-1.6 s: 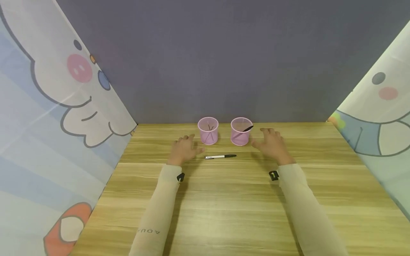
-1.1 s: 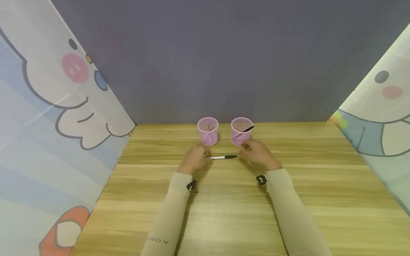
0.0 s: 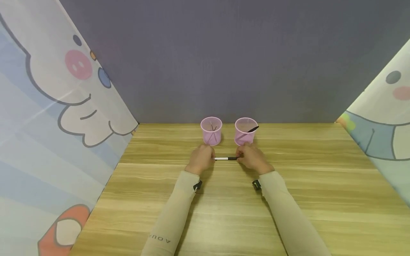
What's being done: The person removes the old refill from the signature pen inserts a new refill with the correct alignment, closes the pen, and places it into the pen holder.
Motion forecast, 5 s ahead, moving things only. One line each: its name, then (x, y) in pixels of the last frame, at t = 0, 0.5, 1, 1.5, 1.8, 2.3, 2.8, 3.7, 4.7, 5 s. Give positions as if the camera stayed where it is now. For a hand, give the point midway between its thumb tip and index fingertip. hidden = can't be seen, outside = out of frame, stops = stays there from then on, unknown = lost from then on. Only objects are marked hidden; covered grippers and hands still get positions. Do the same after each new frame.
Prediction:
white pen barrel: (219, 159) (220, 158) (219, 153) stops
black pen grip section with refill: (233, 159) (234, 158) (234, 152) stops
left hand: (213, 161) (214, 160) (213, 156) (213, 154) stops
right hand: (239, 162) (239, 161) (239, 155) (241, 153) stops

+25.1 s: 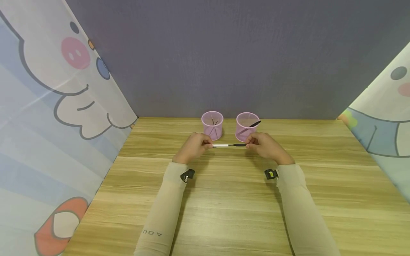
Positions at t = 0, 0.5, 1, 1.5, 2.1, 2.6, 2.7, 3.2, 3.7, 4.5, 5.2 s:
white pen barrel: (218, 146) (218, 145) (216, 145) (215, 145) (214, 145) (214, 145) (214, 147) (216, 154) stops
left hand: (211, 147) (210, 147) (209, 146) (208, 146) (207, 146) (207, 147) (207, 149) (209, 155) (209, 159) (210, 159) (219, 146)

